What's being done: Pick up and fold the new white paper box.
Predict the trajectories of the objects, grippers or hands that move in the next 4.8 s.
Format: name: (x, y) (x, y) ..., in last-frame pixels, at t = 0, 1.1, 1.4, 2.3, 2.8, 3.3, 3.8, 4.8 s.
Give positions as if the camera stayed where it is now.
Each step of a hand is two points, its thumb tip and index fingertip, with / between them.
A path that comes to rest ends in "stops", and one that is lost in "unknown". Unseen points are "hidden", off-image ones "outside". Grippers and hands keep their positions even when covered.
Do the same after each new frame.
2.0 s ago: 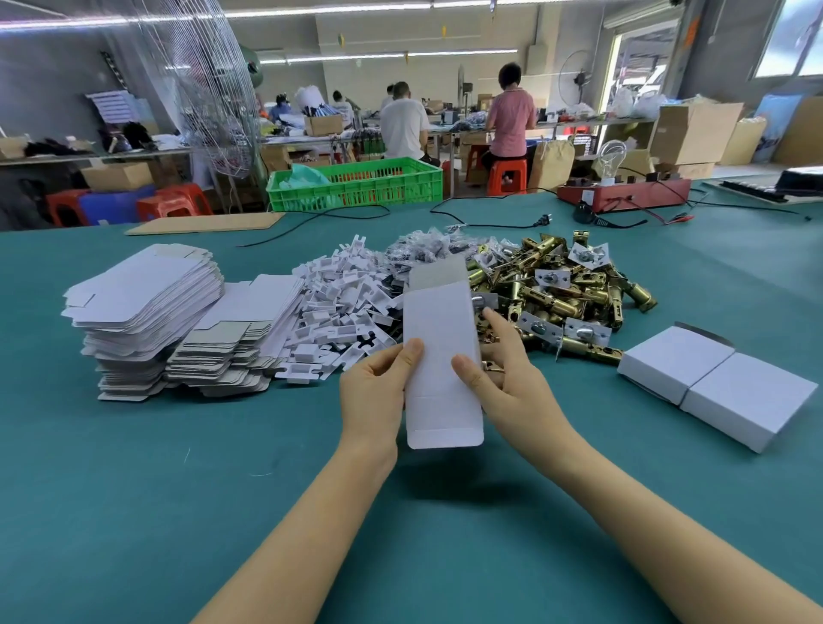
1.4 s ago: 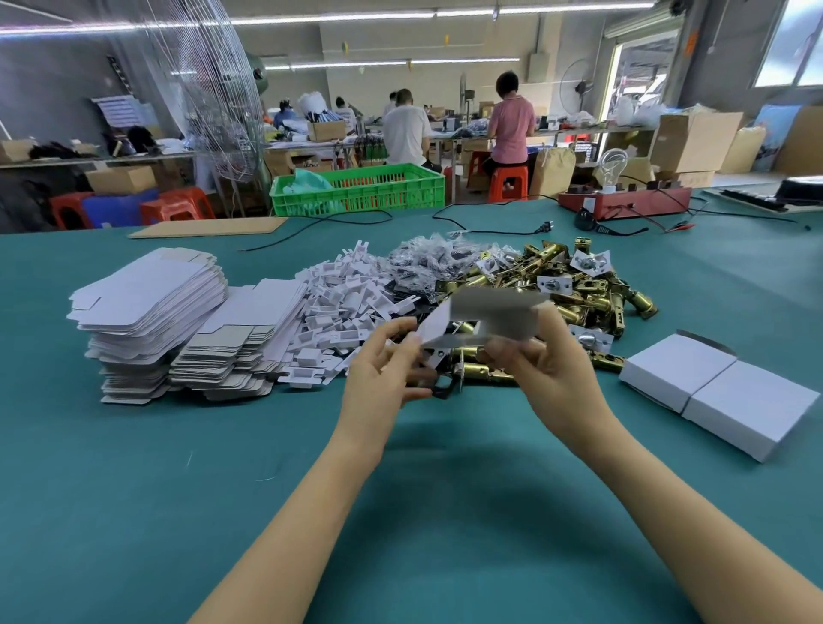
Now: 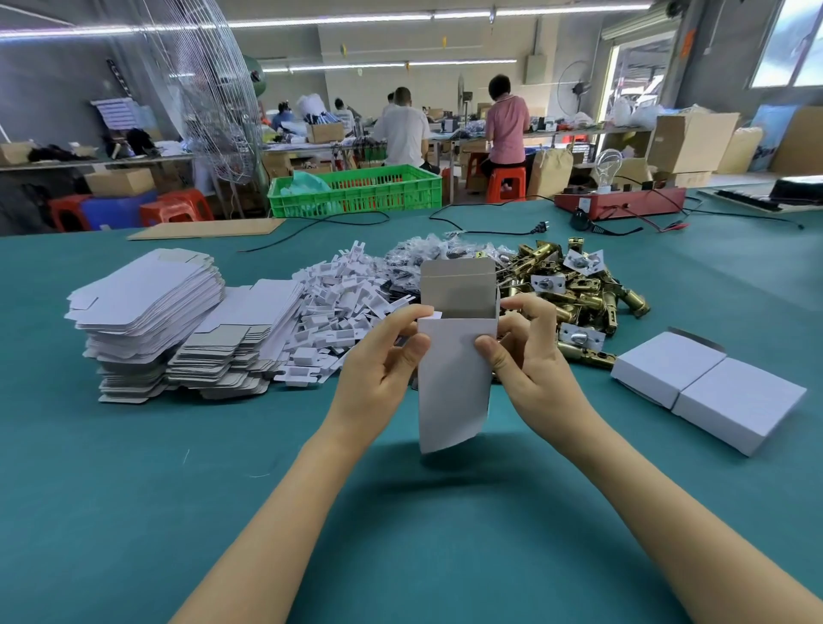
white paper box: (455, 367) (465, 370) (465, 373) (468, 383) (467, 393) (476, 394) (466, 409) (472, 401)
left hand: (425, 330)/(434, 310) (433, 333)/(442, 320) (431, 334)/(442, 320) (437, 332)/(437, 317) (436, 333)/(433, 328) (449, 338)/(454, 319) (429, 319)/(438, 321) (454, 321)/(457, 314)
right hand: (481, 339)/(496, 309) (485, 334)/(492, 319) (485, 337)/(495, 319) (493, 317)/(480, 320) (493, 317)/(485, 316) (500, 313)/(498, 310) (483, 323)/(479, 320) (497, 322)/(491, 314)

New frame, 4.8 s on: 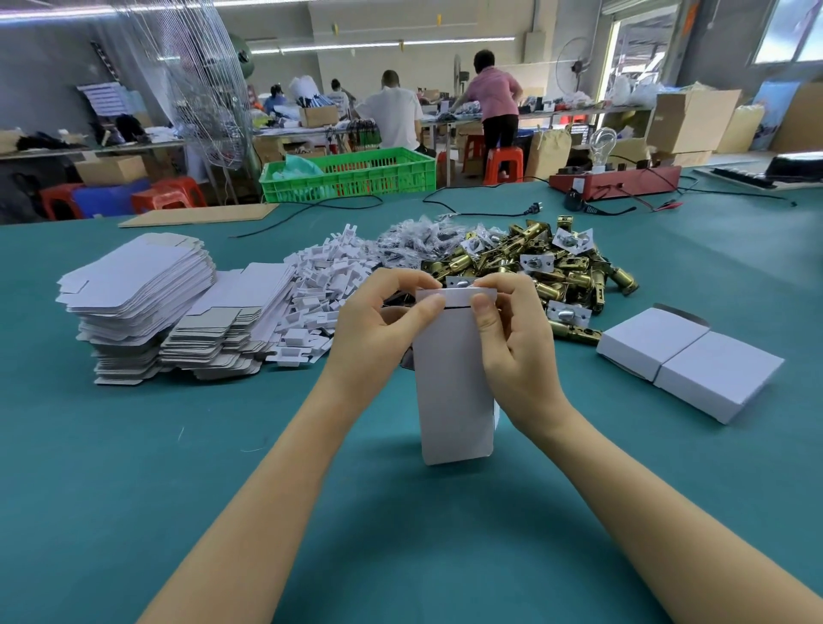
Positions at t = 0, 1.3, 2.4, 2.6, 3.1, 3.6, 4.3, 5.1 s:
white paper box: (454, 373) (454, 354) (467, 360) (464, 362) (467, 371) (472, 371) (461, 359) (457, 380)
left hand: (436, 296)/(438, 288) (431, 294)/(441, 284) (440, 273)/(453, 275) (439, 279)/(451, 276) (429, 288)/(439, 288) (441, 285)/(449, 291) (424, 276)/(442, 273) (439, 291)/(449, 292)
right hand: (478, 296)/(473, 289) (483, 287)/(473, 280) (504, 270)/(482, 272) (499, 274)/(479, 276) (493, 277)/(476, 278) (502, 271)/(488, 287) (493, 273)/(482, 261) (467, 295)/(455, 289)

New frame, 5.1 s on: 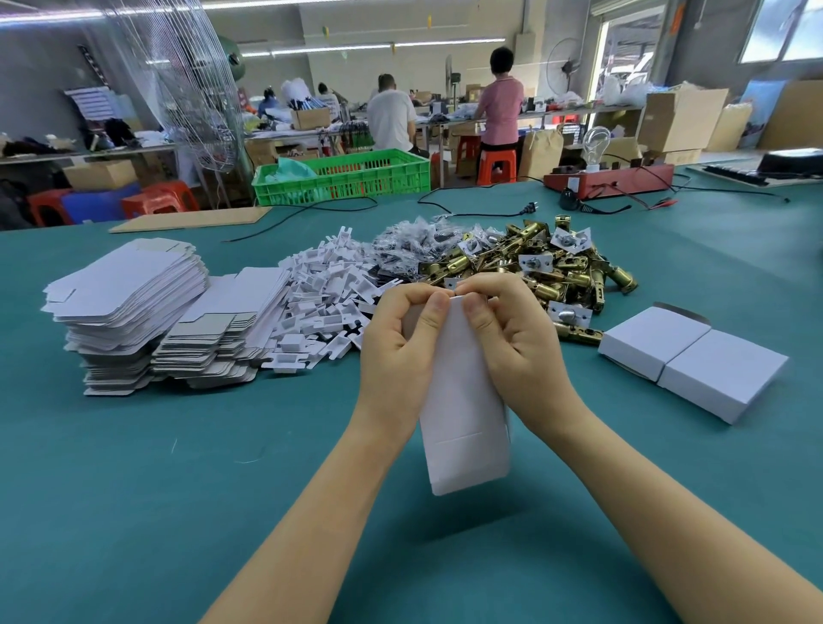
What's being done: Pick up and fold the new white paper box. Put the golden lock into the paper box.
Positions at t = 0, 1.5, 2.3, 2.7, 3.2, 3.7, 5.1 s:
white paper box: (460, 386) (506, 378) (466, 350) (462, 345) (455, 352) stops
golden lock latch: hidden hidden hidden hidden hidden (543, 290) (485, 237)
left hand: (439, 294)/(450, 295) (525, 409)/(490, 389) (464, 381)/(450, 357) (459, 354)/(452, 323) (443, 359)/(447, 335) stops
right hand: (469, 298)/(456, 292) (482, 313)/(462, 357) (451, 352)/(456, 315) (459, 338)/(459, 312) (483, 310)/(481, 326) (560, 292)/(551, 282) (491, 232)/(507, 212)

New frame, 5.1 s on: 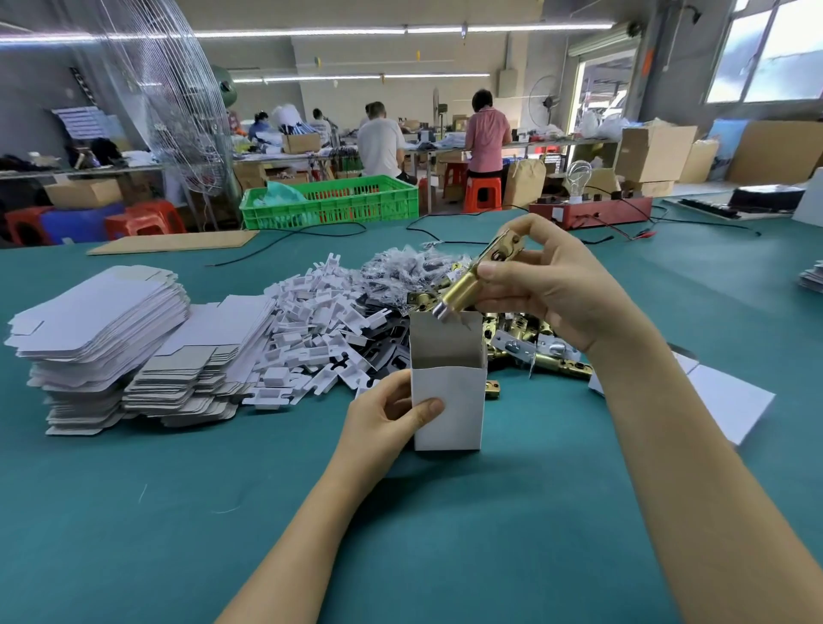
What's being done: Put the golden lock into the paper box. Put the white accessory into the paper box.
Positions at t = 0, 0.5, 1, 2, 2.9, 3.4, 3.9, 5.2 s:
golden lock latch: (476, 277) (463, 324) (468, 342) (463, 360) hidden hidden hidden hidden
right hand: (482, 273)/(498, 252) (462, 321)/(472, 290) (460, 348)/(466, 316) (470, 334)/(469, 332) unknown

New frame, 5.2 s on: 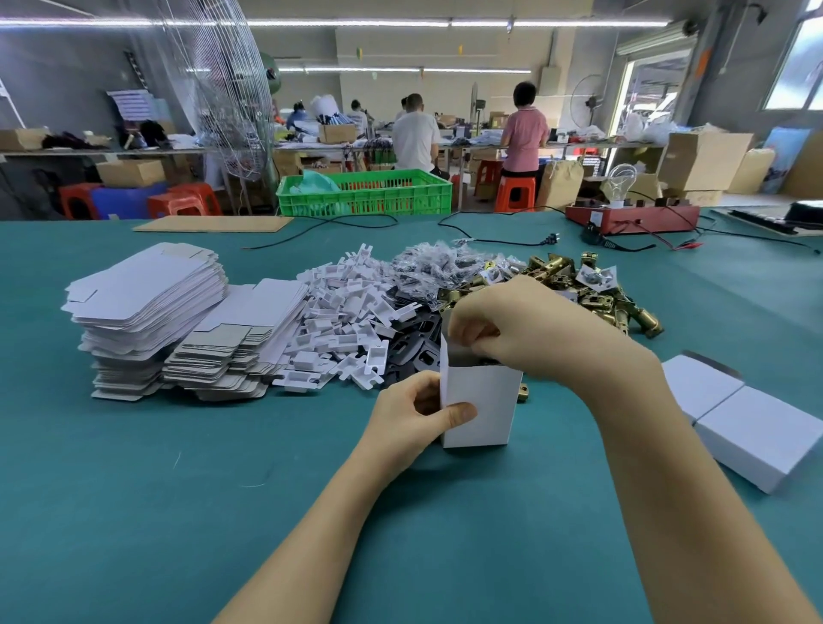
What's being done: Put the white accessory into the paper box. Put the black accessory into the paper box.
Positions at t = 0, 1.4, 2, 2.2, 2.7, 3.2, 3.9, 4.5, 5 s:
white paper box: (480, 395) (481, 391) (482, 391) (482, 390) (481, 390) (480, 391) (480, 394) (480, 391) (444, 380)
golden lock latch: hidden (490, 363) (490, 363) (488, 362) (486, 361) (487, 362) (486, 362) (486, 363) (451, 353)
black plate accessory: hidden hidden hidden hidden (503, 292) (511, 292) (488, 358) hidden hidden
left hand: (471, 410)/(464, 388) (469, 409)/(461, 391) (470, 408)/(459, 393) (473, 408)/(462, 392) (476, 409)/(463, 391) (473, 410)/(464, 391) (470, 411)/(463, 390) (469, 409)/(462, 389) (441, 399)/(430, 383)
right hand: (479, 332)/(449, 338) (493, 345)/(487, 345) (466, 327)/(474, 319) (480, 323)/(473, 322) (529, 303)/(524, 289) (534, 292)/(531, 289) (499, 345)/(497, 349) (546, 307)/(542, 316) (574, 321)/(553, 341)

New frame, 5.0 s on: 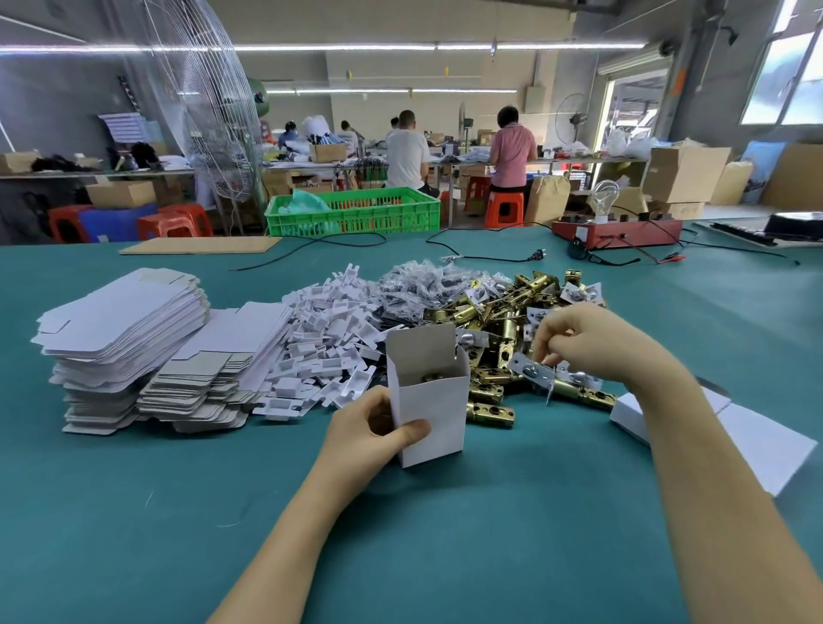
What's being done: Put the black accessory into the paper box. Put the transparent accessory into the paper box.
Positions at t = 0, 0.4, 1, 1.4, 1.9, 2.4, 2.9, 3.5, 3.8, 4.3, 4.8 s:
transparent bag of screws: hidden hidden hidden (431, 270) (488, 281) (419, 357) (439, 377) stops
left hand: (425, 425)/(415, 408) (426, 421)/(426, 401) (431, 419)/(427, 400) (430, 420)/(427, 399) (439, 430)/(432, 401) (434, 428)/(426, 402) (435, 428)/(426, 402) (437, 429)/(431, 403) (415, 397)/(387, 348) (422, 402)/(405, 352) (412, 399)/(410, 362)
right hand: (559, 341)/(538, 362) (531, 343)/(515, 350) (429, 298)/(424, 295) (445, 269)/(441, 260) (505, 283)/(500, 236) (437, 344)/(420, 332) (435, 344)/(427, 338) (439, 383)/(426, 392) (507, 307)/(496, 320) (473, 342)/(436, 361) (474, 348)/(433, 370)

